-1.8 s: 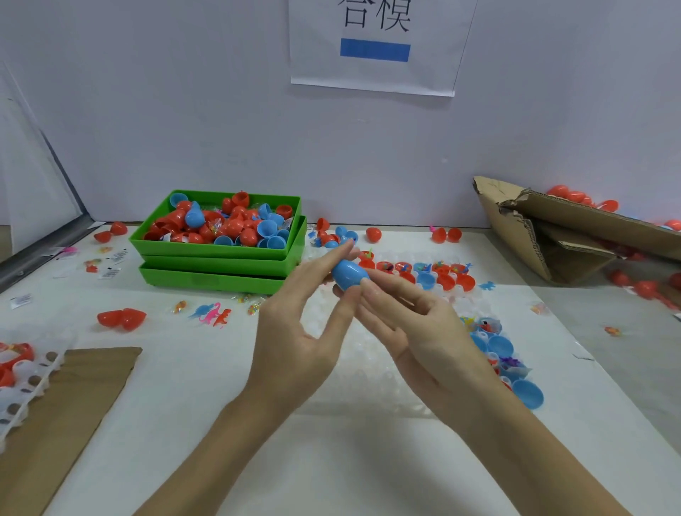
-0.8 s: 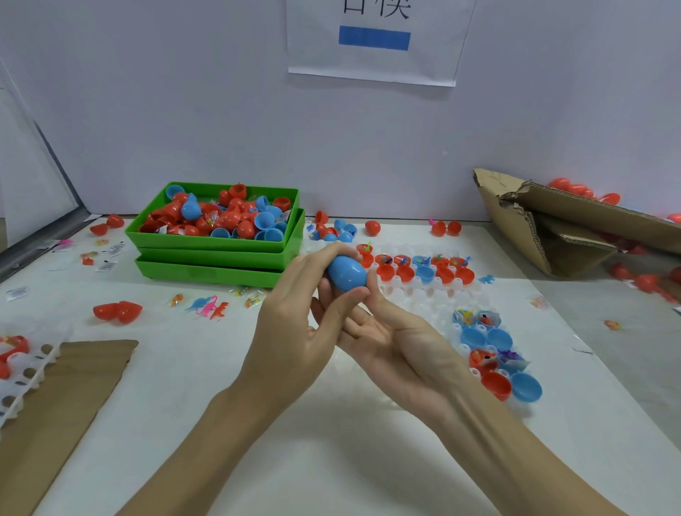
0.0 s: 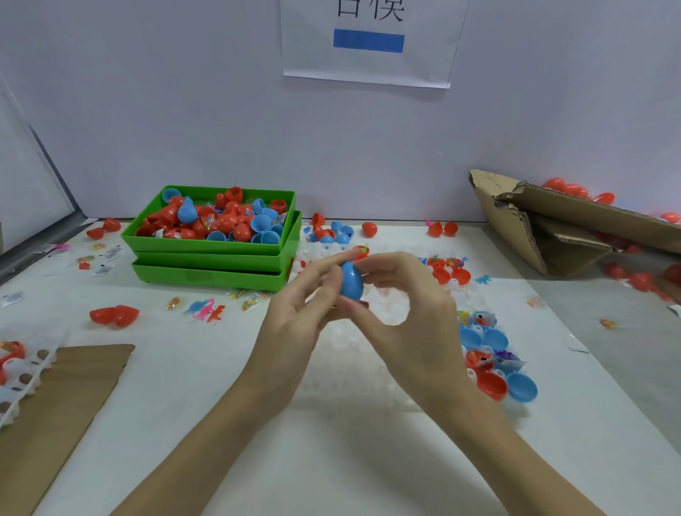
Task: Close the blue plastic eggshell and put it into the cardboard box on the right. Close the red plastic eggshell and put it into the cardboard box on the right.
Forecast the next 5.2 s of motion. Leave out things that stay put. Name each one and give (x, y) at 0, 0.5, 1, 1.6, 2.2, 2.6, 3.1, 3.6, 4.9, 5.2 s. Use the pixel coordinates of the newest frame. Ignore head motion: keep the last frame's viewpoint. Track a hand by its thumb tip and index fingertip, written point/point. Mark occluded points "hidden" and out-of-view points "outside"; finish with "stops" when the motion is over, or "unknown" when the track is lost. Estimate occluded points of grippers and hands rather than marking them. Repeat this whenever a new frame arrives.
blue plastic eggshell: (350, 281) (348, 287) (350, 291) (348, 289) (499, 137) hidden hidden hidden hidden hidden
red plastic eggshell: (486, 376) (486, 376) (486, 376) (486, 376) (486, 376) (486, 376) (486, 376) (486, 376) (438, 333) (392, 331)
left hand: (338, 272)/(358, 252) (332, 271)/(354, 270) (337, 273)/(361, 275) (359, 288)/(359, 278) (344, 303)/(346, 315) (356, 314)/(343, 327) (358, 325)/(347, 334) (357, 324)/(348, 334) (374, 318)/(377, 307) (381, 329)/(385, 309)
right hand: (338, 298)/(357, 268) (338, 304)/(341, 253) (343, 308)/(351, 258) (342, 304)/(345, 260) (491, 141)/(477, 149) (431, 217)/(438, 245) (466, 233)/(478, 271) (477, 334)/(488, 336) (452, 341)/(456, 336) (406, 332)/(409, 333)

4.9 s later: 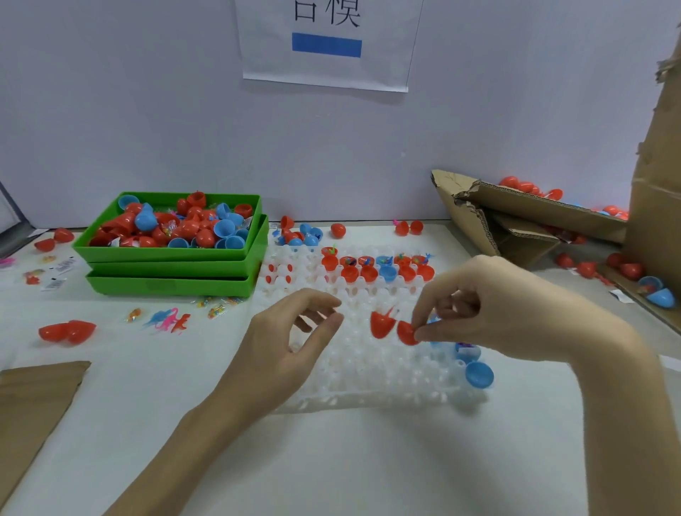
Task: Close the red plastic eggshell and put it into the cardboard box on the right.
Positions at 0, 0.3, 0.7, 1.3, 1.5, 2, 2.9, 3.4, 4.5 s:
red plastic eggshell: (395, 328) (353, 329) (335, 303) (328, 284) (312, 287) (313, 278) (308, 284) (308, 285) (299, 282)
left hand: (338, 318)/(341, 306) (345, 328)/(349, 308) (343, 319)/(330, 276) (321, 302)/(325, 276) (314, 298)/(308, 277) (312, 286)/(310, 262) (304, 289)/(287, 268) (310, 300)/(301, 262) (314, 297)/(311, 246)
right hand: (412, 335)/(415, 330) (369, 329)/(370, 330) (346, 307)/(344, 286) (339, 289)/(329, 262) (322, 293)/(319, 273) (325, 276)/(321, 266) (315, 284)/(312, 274) (322, 282)/(312, 272) (313, 277)/(286, 280)

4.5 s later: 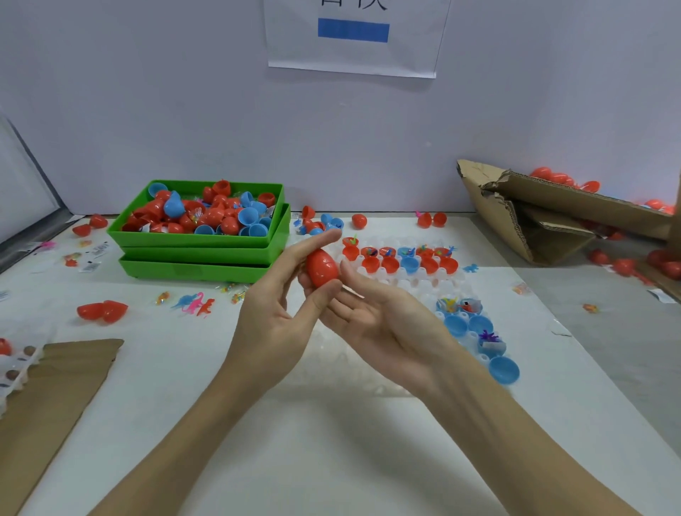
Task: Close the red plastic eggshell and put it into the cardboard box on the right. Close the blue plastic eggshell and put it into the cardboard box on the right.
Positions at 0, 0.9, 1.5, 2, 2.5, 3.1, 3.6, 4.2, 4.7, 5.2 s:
red plastic eggshell: (322, 269) (317, 275) (328, 273) (326, 272) (309, 277) (334, 273) hidden hidden hidden hidden
blue plastic eggshell with yellow toy: (452, 318) (452, 318) (452, 318) (452, 318) (452, 318) (452, 318) (452, 318) (452, 318) (454, 307) (357, 301)
left hand: (336, 284)/(334, 234) (332, 275)/(322, 258) (340, 288)/(333, 246) (337, 285)/(332, 246) (289, 252)/(312, 274) (319, 265)/(333, 251) (317, 275)/(333, 296) (350, 313)/(344, 326) (348, 316)/(344, 328) (379, 318)/(360, 280)
right hand: (336, 265)/(309, 267) (320, 278)/(287, 279) (332, 270)/(324, 255) (339, 264)/(322, 257) (323, 283)/(317, 276) (338, 263)/(341, 259) (475, 158)/(466, 163) (448, 278)/(437, 278) (441, 282)/(440, 281) (370, 277)/(363, 278)

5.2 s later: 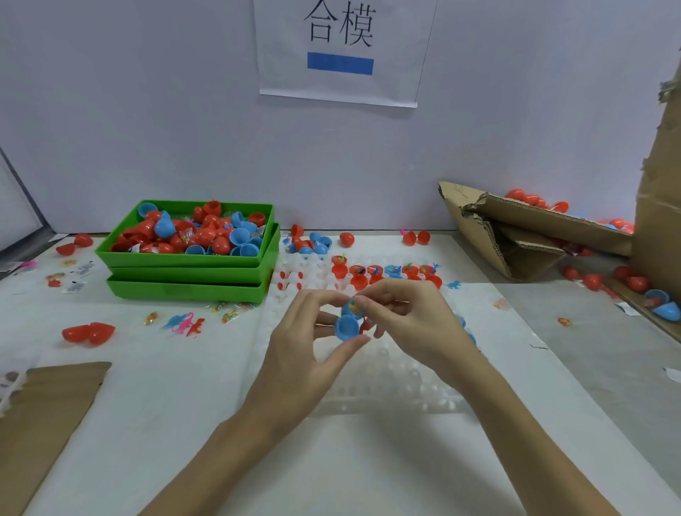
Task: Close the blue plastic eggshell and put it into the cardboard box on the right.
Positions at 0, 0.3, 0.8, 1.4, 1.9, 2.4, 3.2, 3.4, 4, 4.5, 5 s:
blue plastic eggshell with yellow toy: (349, 321) (341, 316) (333, 309) (333, 310) (334, 311) (342, 314) (342, 311) (342, 307) (329, 305) (329, 303) (334, 290)
small red toy figure: (365, 326) (381, 314) (405, 297) (456, 311) (456, 318) (445, 314) stops
left hand: (369, 336)/(350, 300) (358, 330)/(341, 299) (339, 324)/(332, 296) (342, 325)/(333, 298) (343, 326)/(335, 299) (349, 329)/(343, 300) (341, 321)/(336, 293) (336, 316)/(339, 292) (327, 305)/(320, 295) (327, 308)/(315, 286) (329, 307)/(325, 272)
right hand: (359, 296)/(353, 297) (350, 310)/(344, 296) (412, 291)/(406, 283) (461, 302)/(449, 305) (459, 305)/(445, 307) (445, 280)/(434, 274) (352, 318)/(343, 297) (348, 317)/(342, 296) (343, 308)/(335, 289) (337, 310)/(333, 288) (341, 295)/(340, 274)

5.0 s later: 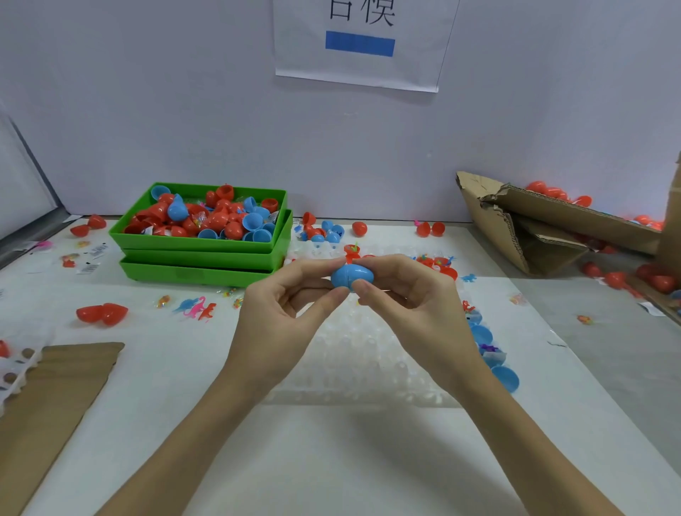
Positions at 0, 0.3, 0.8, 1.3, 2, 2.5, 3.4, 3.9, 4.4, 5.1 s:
blue plastic eggshell with yellow toy: (352, 277) (351, 278) (346, 284) (354, 293) (339, 287) (350, 276) (346, 281) (339, 280) stops
left hand: (344, 295)/(341, 259) (346, 294)/(341, 258) (345, 301)/(339, 267) (346, 313)/(343, 283) (340, 300)/(337, 271) (349, 294)/(343, 254) (345, 294)/(338, 259) (334, 285)/(333, 258) (340, 293)/(334, 257) (337, 291)/(333, 257)
right hand: (358, 283)/(357, 261) (360, 284)/(355, 262) (352, 294)/(349, 263) (340, 297)/(335, 284) (328, 303)/(338, 261) (371, 272)/(361, 255) (363, 277)/(353, 264) (354, 281)/(341, 275) (340, 287)/(310, 284) (340, 290)/(312, 287)

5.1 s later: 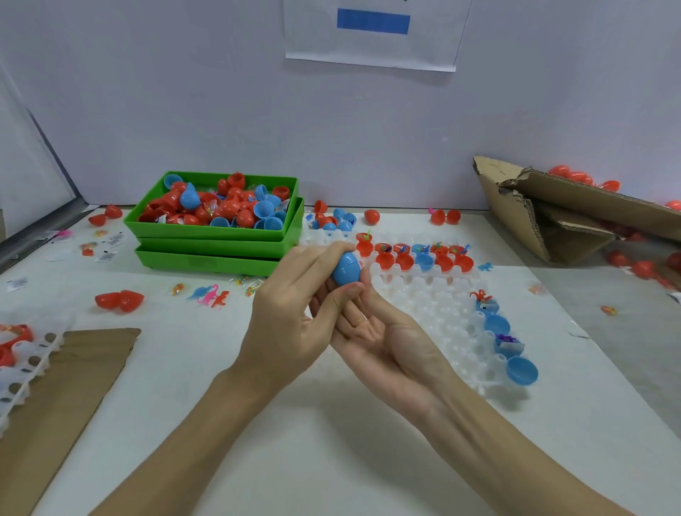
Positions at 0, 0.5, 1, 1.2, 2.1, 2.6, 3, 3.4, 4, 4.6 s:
blue plastic eggshell with yellow toy: (346, 268) (346, 274) (348, 272) (347, 272) (350, 271) (351, 268) (356, 270) (351, 268) (354, 281) (350, 279)
left hand: (349, 279)/(345, 244) (332, 265)/(345, 248) (334, 263)/(347, 245) (331, 261)/(349, 247) (333, 266)/(350, 249) (357, 278)/(353, 243) (361, 278)/(360, 247) (350, 274)/(360, 249) (350, 267)/(349, 269) (346, 266)/(362, 283)
right hand: (352, 277)/(323, 275) (355, 274)/(328, 270) (360, 269)/(334, 263) (361, 269)/(333, 266) (363, 271)/(340, 263) (350, 274)/(317, 270) (350, 278)/(315, 274) (355, 269)/(323, 259) (343, 291)/(354, 264) (344, 290)/(347, 252)

